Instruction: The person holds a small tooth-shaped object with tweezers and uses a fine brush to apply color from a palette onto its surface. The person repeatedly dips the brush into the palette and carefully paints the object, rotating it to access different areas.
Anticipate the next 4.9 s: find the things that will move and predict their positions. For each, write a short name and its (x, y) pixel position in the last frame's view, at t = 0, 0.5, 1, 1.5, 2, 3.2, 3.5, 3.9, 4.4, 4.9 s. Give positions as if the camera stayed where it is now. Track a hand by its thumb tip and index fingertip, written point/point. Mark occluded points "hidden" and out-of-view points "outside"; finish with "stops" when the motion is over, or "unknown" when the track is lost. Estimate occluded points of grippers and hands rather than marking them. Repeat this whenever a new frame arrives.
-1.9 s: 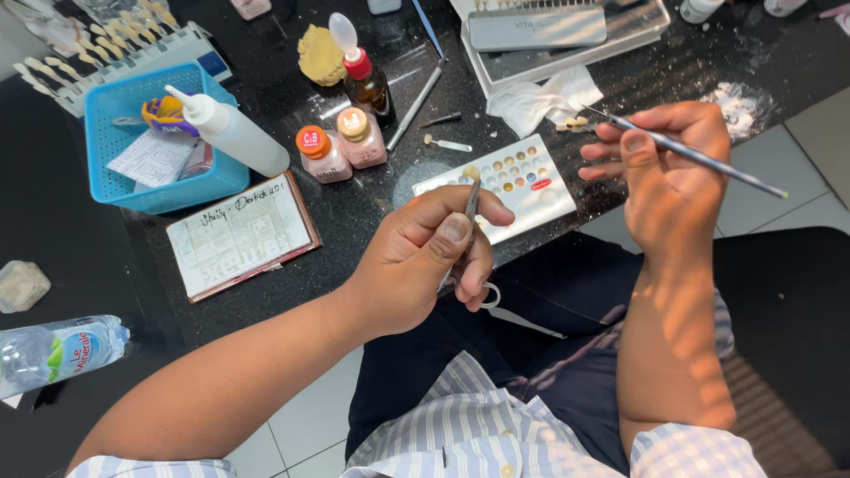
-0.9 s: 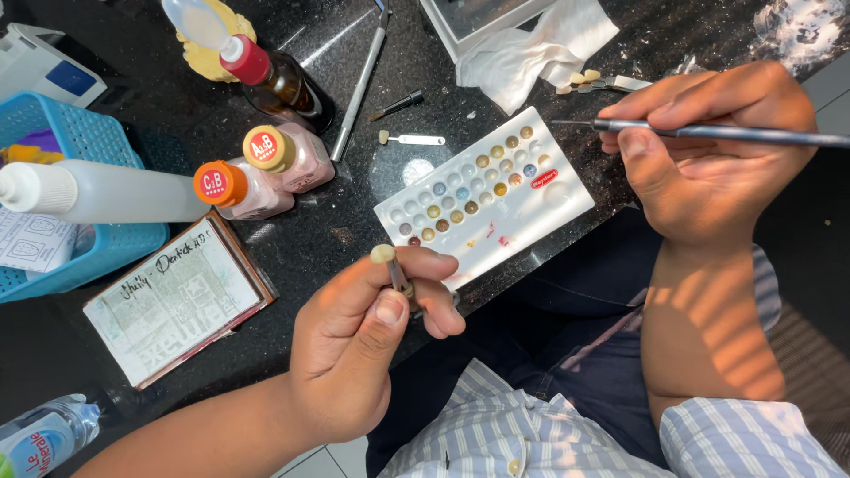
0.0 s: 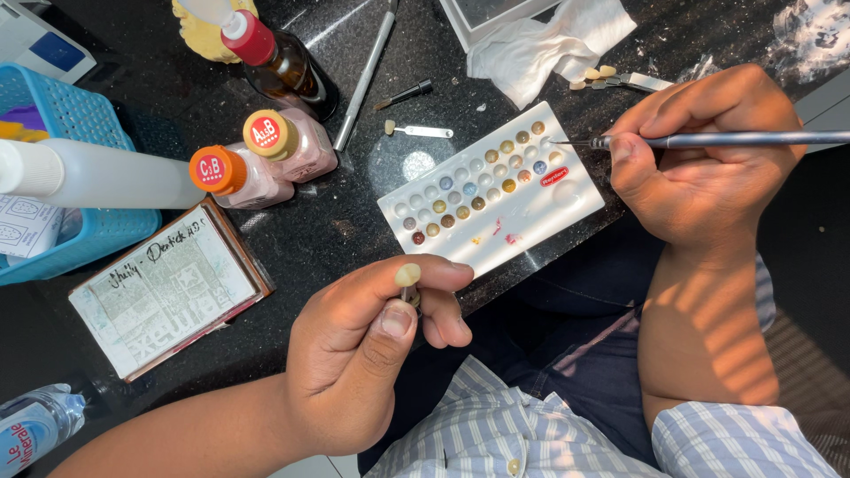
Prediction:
fine paintbrush with dark blue-grey handle: (704, 139) (702, 145) (702, 149) (702, 151) (707, 153) (715, 184) (724, 222) (743, 198) (729, 156) (722, 158)
metal locking tweezers with ring handles: (410, 297) (413, 302) (415, 304) (414, 303) (415, 297) (409, 286) (422, 288) (435, 298) (427, 301) (429, 307)
small ivory tooth crown: (408, 275) (412, 278) (416, 280) (417, 282) (419, 273) (430, 261) (442, 246) (448, 231) (433, 240) (438, 247)
left hand: (397, 315)/(435, 270) (406, 312)/(459, 276) (402, 319)/(441, 281) (402, 318)/(439, 282) (403, 310)/(444, 277) (404, 300)/(445, 266) (415, 305)/(458, 268) (437, 309)/(474, 288) (424, 318)/(463, 295) (425, 321)/(463, 298)
right hand: (623, 130)/(667, 128) (627, 130)/(664, 134) (625, 131)/(658, 137) (628, 137)/(664, 140) (635, 132)/(658, 141) (660, 169)/(682, 152) (659, 214)/(679, 187) (664, 173)/(695, 152) (618, 145)/(643, 132) (612, 146)/(633, 133)

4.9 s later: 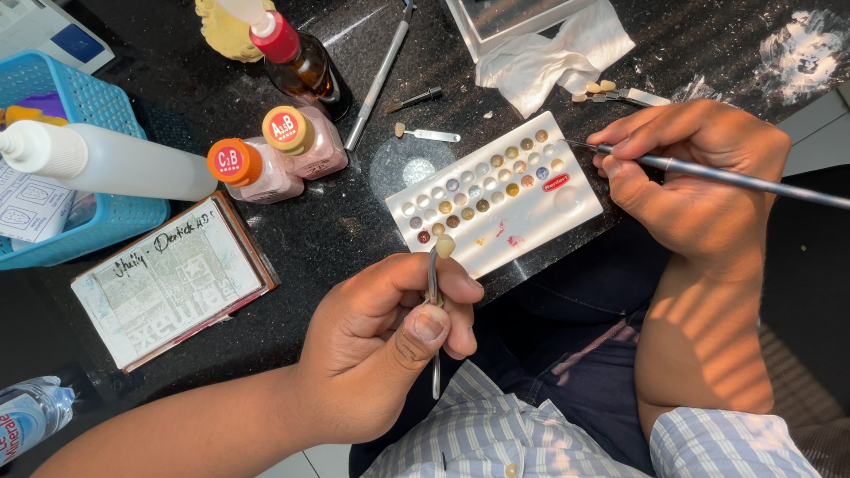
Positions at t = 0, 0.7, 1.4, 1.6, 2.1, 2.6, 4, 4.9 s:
fine paintbrush with dark blue-grey handle: (712, 173) (746, 215) (637, 415) (625, 402) (587, 381) (597, 376) (621, 376) (625, 389)
metal locking tweezers with ring handles: (434, 303) (448, 296) (466, 308) (460, 303) (450, 293) (446, 292) (452, 291) (454, 291)
small ivory tooth crown: (445, 246) (465, 232) (487, 244) (468, 228) (462, 221) (464, 226) (480, 235) (488, 236)
left hand: (430, 316)/(467, 297) (446, 306)/(489, 284) (475, 314)/(501, 282) (461, 306)/(492, 273) (449, 295)/(493, 275) (446, 302)/(490, 264) (455, 297)/(492, 255) (460, 296)/(496, 261)
right hand: (609, 158)/(630, 146) (680, 206)/(689, 194) (533, 350)/(586, 344) (526, 338)/(586, 340) (499, 332)/(526, 315) (519, 349)/(530, 323) (552, 352)/(579, 334) (536, 346)/(567, 334)

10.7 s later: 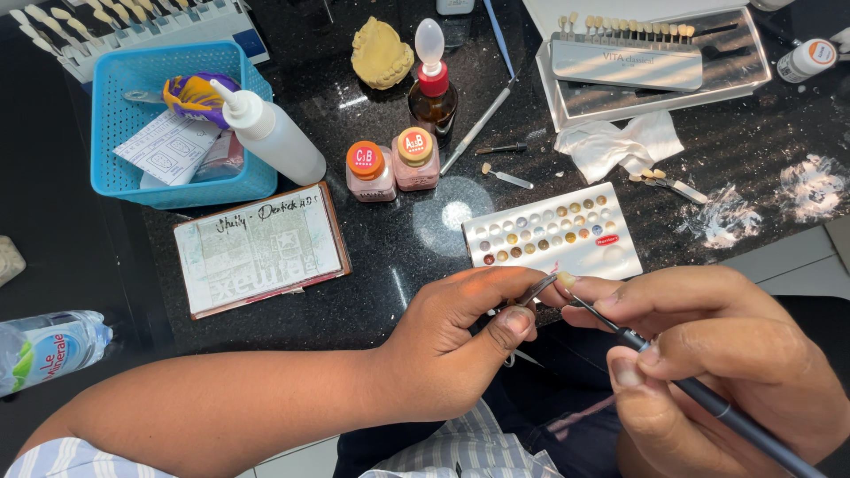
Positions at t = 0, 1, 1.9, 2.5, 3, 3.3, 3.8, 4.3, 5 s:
fine paintbrush with dark blue-grey handle: (695, 389) (654, 387) (657, 397) (674, 399) (678, 406) (683, 408) (698, 405) stops
small ivory tooth crown: (566, 279) (537, 261) (543, 267) (546, 274) (551, 276) (555, 283) (559, 287) stops
left hand: (531, 314)/(555, 293) (519, 328)/(549, 290) (521, 331)/(554, 311) (519, 333)/(551, 311) (523, 329)/(550, 320) (527, 327)/(558, 315) stops
right hand: (626, 349)/(661, 330) (571, 335)/(598, 315) (586, 373)/(602, 342) (589, 367)/(615, 347) (599, 373)/(619, 353) (598, 369)/(621, 349) (609, 364)/(634, 345) (620, 371)/(642, 358) (621, 371)/(647, 360)

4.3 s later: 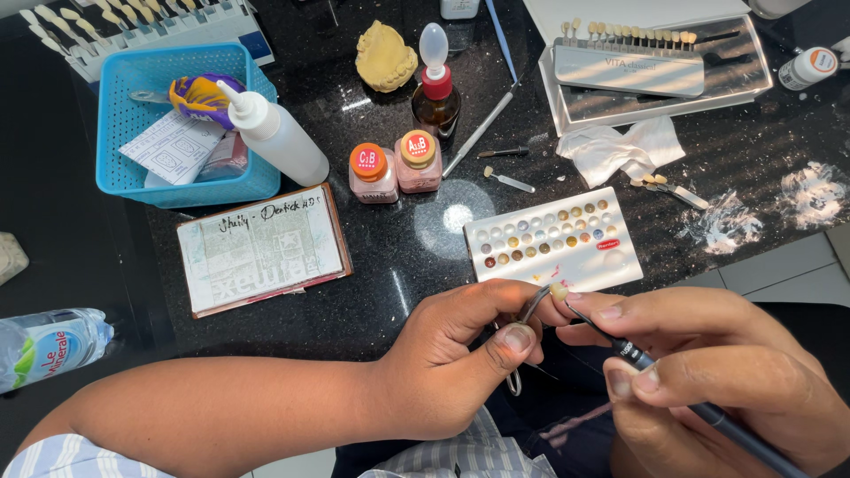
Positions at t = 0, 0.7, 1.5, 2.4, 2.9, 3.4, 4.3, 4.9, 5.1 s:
fine paintbrush with dark blue-grey handle: (701, 409) (702, 411) (643, 407) (650, 394) (676, 382) (674, 389) (663, 392) (656, 389) (664, 390)
small ivory tooth crown: (559, 291) (563, 293) (553, 269) (552, 269) (554, 272) (556, 271) stops
left hand: (527, 334)/(556, 315) (533, 331)/(557, 318) (531, 332)/(548, 299) (536, 331)/(556, 300) (535, 342)/(555, 311) stops
right hand: (620, 375)/(642, 363) (621, 375)/(647, 364) (573, 357)/(610, 351) (569, 350)/(614, 339) (608, 337)/(630, 305) (608, 335)/(658, 311) (597, 341)/(655, 328) (590, 341)/(648, 330) (598, 341)/(660, 330)

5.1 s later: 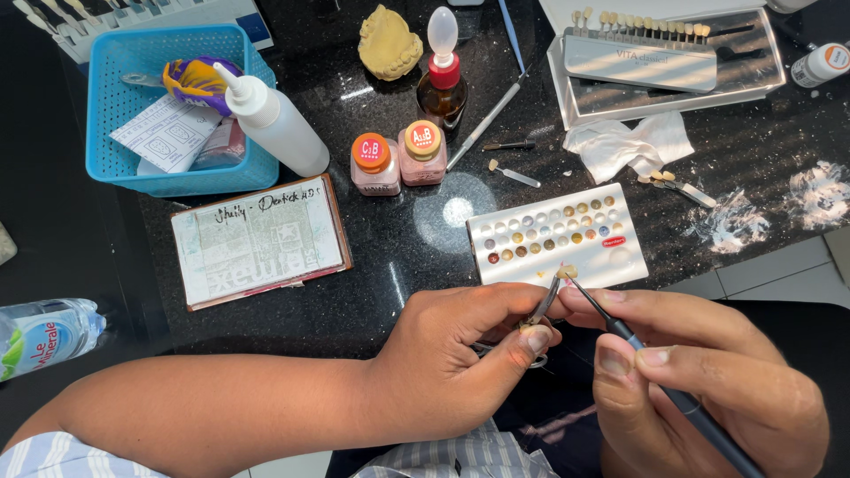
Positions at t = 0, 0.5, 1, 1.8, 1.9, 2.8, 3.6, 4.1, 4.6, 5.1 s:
fine paintbrush with dark blue-grey handle: (675, 393) (675, 395) (688, 383) (714, 388) (727, 384) (673, 393) (685, 404) (692, 401) (688, 403) (700, 406)
metal locking tweezers with ring handles: (534, 321) (533, 320) (533, 321) (533, 323) (532, 323) (515, 320) (518, 321) stops
small ivory tooth crown: (567, 272) (565, 269) (566, 272) (568, 272) (568, 271) (543, 278) (550, 286) (554, 290) (557, 289) (561, 292)
left hand: (539, 335)/(559, 305) (538, 332)/(556, 303) (538, 335)/(556, 306) (537, 338)/(560, 314) (534, 336)/(557, 322) (516, 326)/(535, 325) (522, 328)/(546, 328) stops
right hand: (606, 341)/(672, 331) (599, 341)/(665, 323) (622, 335)/(691, 316) (641, 341)/(699, 320) (656, 343)/(712, 318) (605, 348)/(672, 334) (620, 361)/(677, 349) (624, 353)/(684, 336) (622, 358)/(680, 350) (631, 361)/(689, 344)

